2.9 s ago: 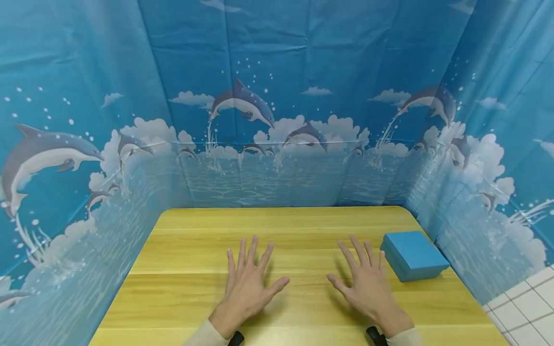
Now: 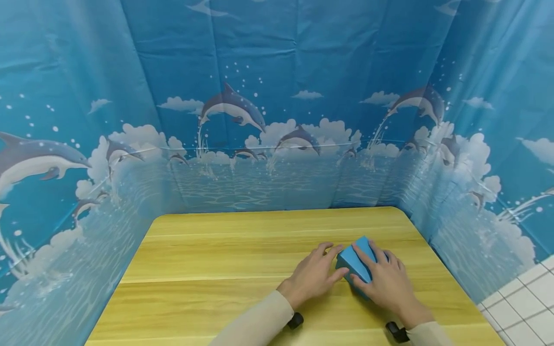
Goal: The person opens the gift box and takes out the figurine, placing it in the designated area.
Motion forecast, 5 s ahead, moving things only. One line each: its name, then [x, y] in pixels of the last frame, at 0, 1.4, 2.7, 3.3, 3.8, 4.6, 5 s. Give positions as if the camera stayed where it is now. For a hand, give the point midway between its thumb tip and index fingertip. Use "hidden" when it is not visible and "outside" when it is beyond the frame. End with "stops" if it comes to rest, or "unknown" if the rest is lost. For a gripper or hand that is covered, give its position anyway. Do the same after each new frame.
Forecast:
blue gift box lid: [362, 259] [308, 278] [281, 284] stops
blue gift box base: [355, 280] [294, 301] [267, 314] [276, 324] [283, 315] stops
left hand: [355, 257] [319, 268] [291, 274] [291, 277] [289, 276] stops
right hand: [360, 261] [312, 278] [286, 285] [304, 287] [308, 286] stops

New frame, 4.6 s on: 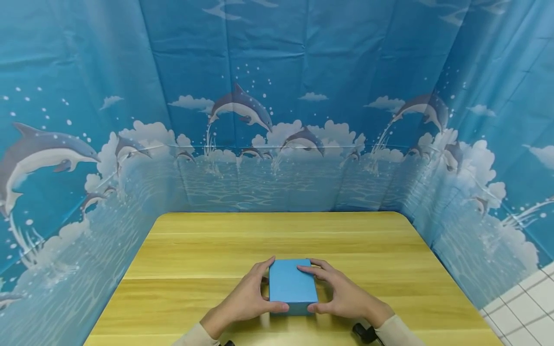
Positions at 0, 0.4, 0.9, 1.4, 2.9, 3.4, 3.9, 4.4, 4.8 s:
blue gift box lid: [293, 281] [292, 280] [292, 272] [286, 265] [248, 252] [234, 249] [225, 254] stops
left hand: [289, 278] [290, 277] [289, 271] [286, 265] [240, 247] [226, 245] [218, 248] [218, 258] [219, 263]
right hand: [311, 285] [311, 283] [311, 276] [307, 263] [275, 245] [260, 248] [250, 254] [248, 265] [248, 271]

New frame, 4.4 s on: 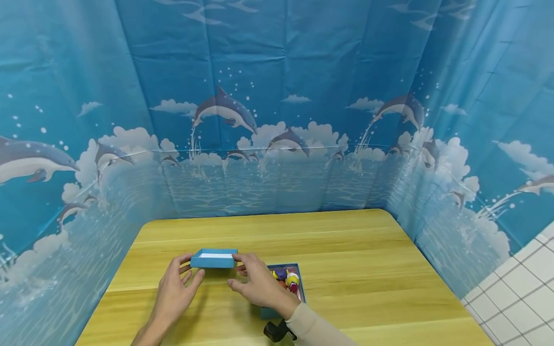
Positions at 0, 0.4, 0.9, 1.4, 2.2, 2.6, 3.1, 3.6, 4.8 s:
left hand: [206, 262] [207, 268] [207, 271] [206, 270] [227, 273] [241, 275] [259, 281] [277, 285] [282, 285]
right hand: [237, 268] [237, 274] [235, 280] [233, 281] [236, 278] [244, 275] [259, 274] [273, 281] [280, 297]

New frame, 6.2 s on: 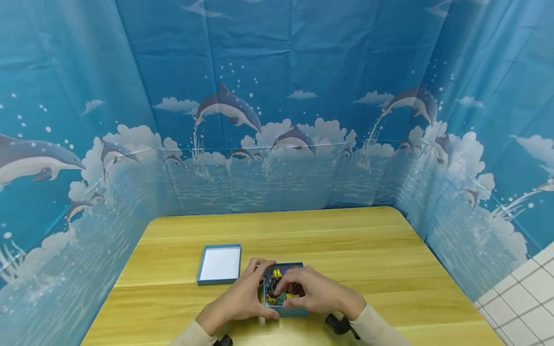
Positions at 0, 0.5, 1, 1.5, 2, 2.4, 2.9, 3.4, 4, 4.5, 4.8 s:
yellow and green figurine: [285, 298] [286, 294] [286, 287] [287, 282] [289, 276] [288, 274] [290, 271] [295, 267] [306, 258] [315, 253] [318, 251]
right hand: [287, 301] [287, 296] [287, 286] [289, 283] [290, 276] [292, 275] [293, 271] [297, 269] [309, 260] [320, 253] [323, 252]

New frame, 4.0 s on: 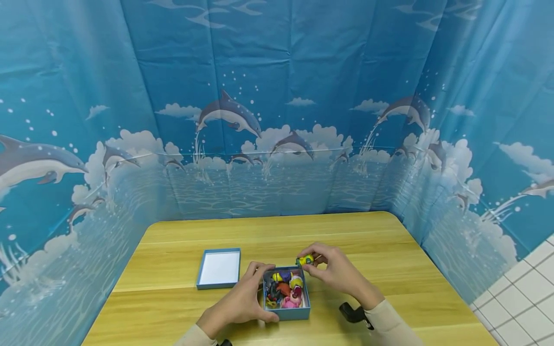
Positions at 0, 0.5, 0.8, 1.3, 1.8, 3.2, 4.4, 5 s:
yellow and green figurine: [306, 260] [314, 255] [317, 254] [315, 255] [314, 258] stops
right hand: [308, 262] [319, 256] [321, 255] [321, 255] [319, 258] [320, 260] [310, 262] [298, 270]

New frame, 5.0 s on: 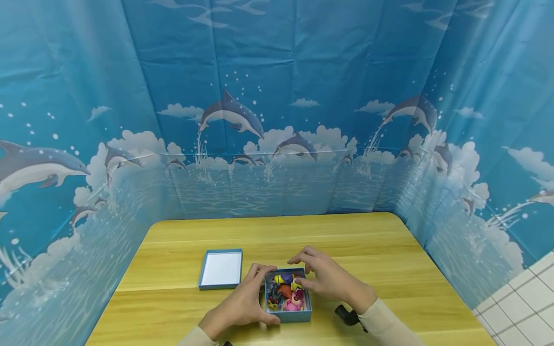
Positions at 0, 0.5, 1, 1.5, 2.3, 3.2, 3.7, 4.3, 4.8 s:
right hand: [300, 273] [292, 281] [284, 291] [282, 295] [280, 301] [282, 301] [283, 300] [283, 297] [285, 295]

